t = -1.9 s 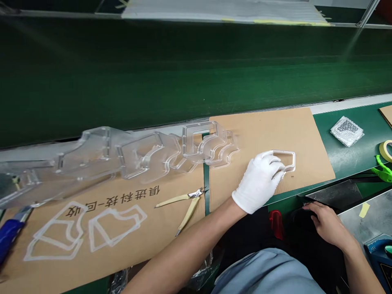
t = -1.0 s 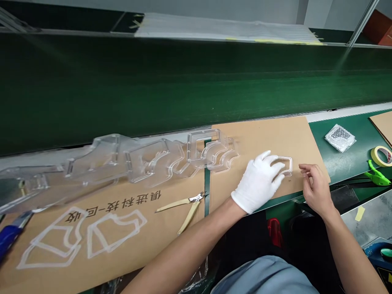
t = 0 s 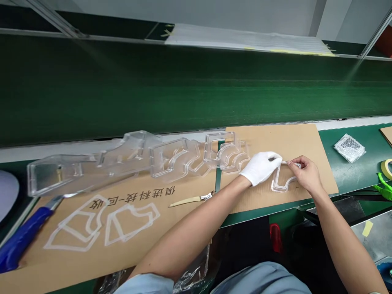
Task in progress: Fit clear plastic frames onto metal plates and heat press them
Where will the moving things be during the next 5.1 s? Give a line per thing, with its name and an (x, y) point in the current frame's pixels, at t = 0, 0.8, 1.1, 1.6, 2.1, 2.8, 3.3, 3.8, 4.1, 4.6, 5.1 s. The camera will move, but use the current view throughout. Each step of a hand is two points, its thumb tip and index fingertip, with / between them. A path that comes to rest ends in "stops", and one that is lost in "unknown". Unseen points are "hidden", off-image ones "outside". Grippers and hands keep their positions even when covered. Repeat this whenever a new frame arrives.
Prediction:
left hand: (280, 159)/(281, 164) (280, 162)/(283, 163) (279, 167)/(282, 163) (280, 178)/(282, 159) (281, 172)/(282, 159) (292, 162)/(292, 163) (296, 163)/(294, 164) (294, 163)/(295, 164) (285, 161)/(287, 163) (296, 173)/(293, 158) (290, 173)/(289, 158)
right hand: (289, 161)/(291, 165) (283, 161)/(286, 164) (284, 165)/(286, 160) (296, 170)/(298, 162) (293, 176)/(298, 162) (298, 166)/(296, 162) (299, 166)/(298, 162) (298, 168)/(297, 161) (299, 173)/(299, 162) (299, 175)/(298, 162) (298, 177)/(299, 160)

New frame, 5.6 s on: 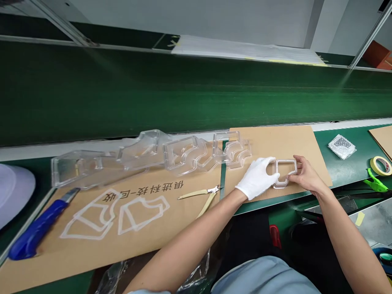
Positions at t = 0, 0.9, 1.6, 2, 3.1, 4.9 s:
black metal plate with white rim: hidden hidden (338, 147) (353, 154) (300, 262) (313, 264)
small bubble wrap bag: hidden hidden (338, 147) (352, 155) (299, 264) hidden
left hand: (277, 174)/(275, 160) (276, 161)/(276, 163) (261, 178)/(263, 176) (262, 180)/(265, 177) (291, 271)/(299, 237) (204, 243)/(203, 244)
right hand: (287, 177)/(293, 156) (291, 165)/(291, 160) (332, 145)/(345, 141) (364, 144)/(360, 145) (313, 256)/(314, 258) outside/(312, 223)

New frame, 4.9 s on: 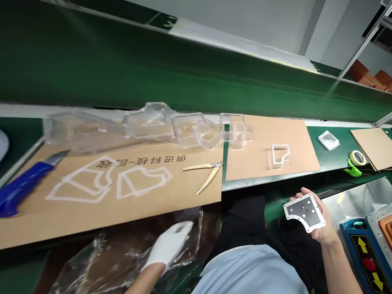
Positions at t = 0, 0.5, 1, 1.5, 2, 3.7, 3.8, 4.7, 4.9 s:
black metal plate with white rim: (305, 212) (302, 215) (279, 160) (277, 154) (276, 156) (273, 158) (280, 155) stops
left hand: (197, 221)/(195, 224) (294, 239)/(310, 215) (280, 176)/(282, 159) (280, 162)/(278, 153) (280, 162)/(277, 156) unknown
right hand: (319, 237)/(303, 189) (325, 222)/(293, 182) (296, 171)/(294, 155) (279, 162)/(282, 144) (279, 162)/(281, 146) (276, 162)/(279, 150) (278, 163)/(281, 149) (285, 159)/(283, 156) (285, 160)/(283, 156)

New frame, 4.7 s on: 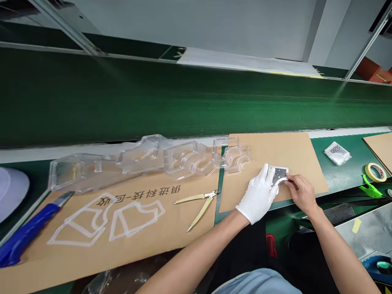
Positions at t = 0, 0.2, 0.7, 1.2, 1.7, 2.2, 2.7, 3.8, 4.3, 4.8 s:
clear plastic frame with white gasket: (279, 178) (279, 178) (278, 181) (276, 180) (276, 179) (277, 178) (278, 177) (273, 175) stops
left hand: (275, 185)/(274, 168) (276, 187)/(275, 170) (271, 179)/(272, 166) (274, 169)/(275, 164) (264, 157)/(271, 158) (277, 168)/(279, 165) (275, 173)/(277, 162) (271, 165)/(270, 150) (371, 248)/(369, 242) unknown
right hand: (288, 182)/(285, 177) (287, 183)/(285, 178) (287, 183)/(285, 177) (272, 190)/(272, 181) (274, 190)/(272, 181) (279, 189)/(281, 175) (276, 195)/(276, 182) (255, 193)/(275, 174) outside outside

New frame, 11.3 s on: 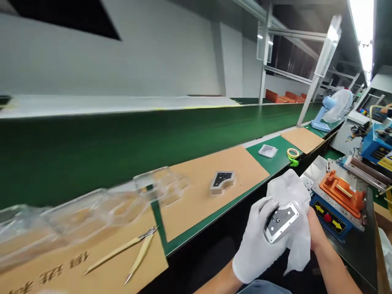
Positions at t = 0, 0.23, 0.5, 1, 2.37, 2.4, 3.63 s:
clear plastic frame with white gasket: (222, 183) (222, 183) (222, 183) (222, 183) (222, 183) (222, 183) (261, 214)
black metal plate with white rim: (222, 179) (222, 179) (222, 179) (222, 179) (222, 179) (222, 179) (263, 212)
black plate in clear frame assembly: (281, 222) (275, 219) (270, 205) (263, 190) (243, 119) (242, 118) (243, 121)
white wrapping sheet: (292, 208) (278, 198) (275, 199) (266, 178) (244, 121) (244, 121) (243, 124)
left hand: (283, 228)/(278, 204) (274, 225)/(265, 199) (277, 212)/(268, 189) (252, 182)/(261, 174) (241, 117)/(237, 120) (240, 117)/(236, 121) (259, 230)/(256, 190)
right hand: (291, 206)/(287, 205) (282, 193)/(272, 200) (288, 189)/(274, 186) (273, 190)/(270, 173) unknown

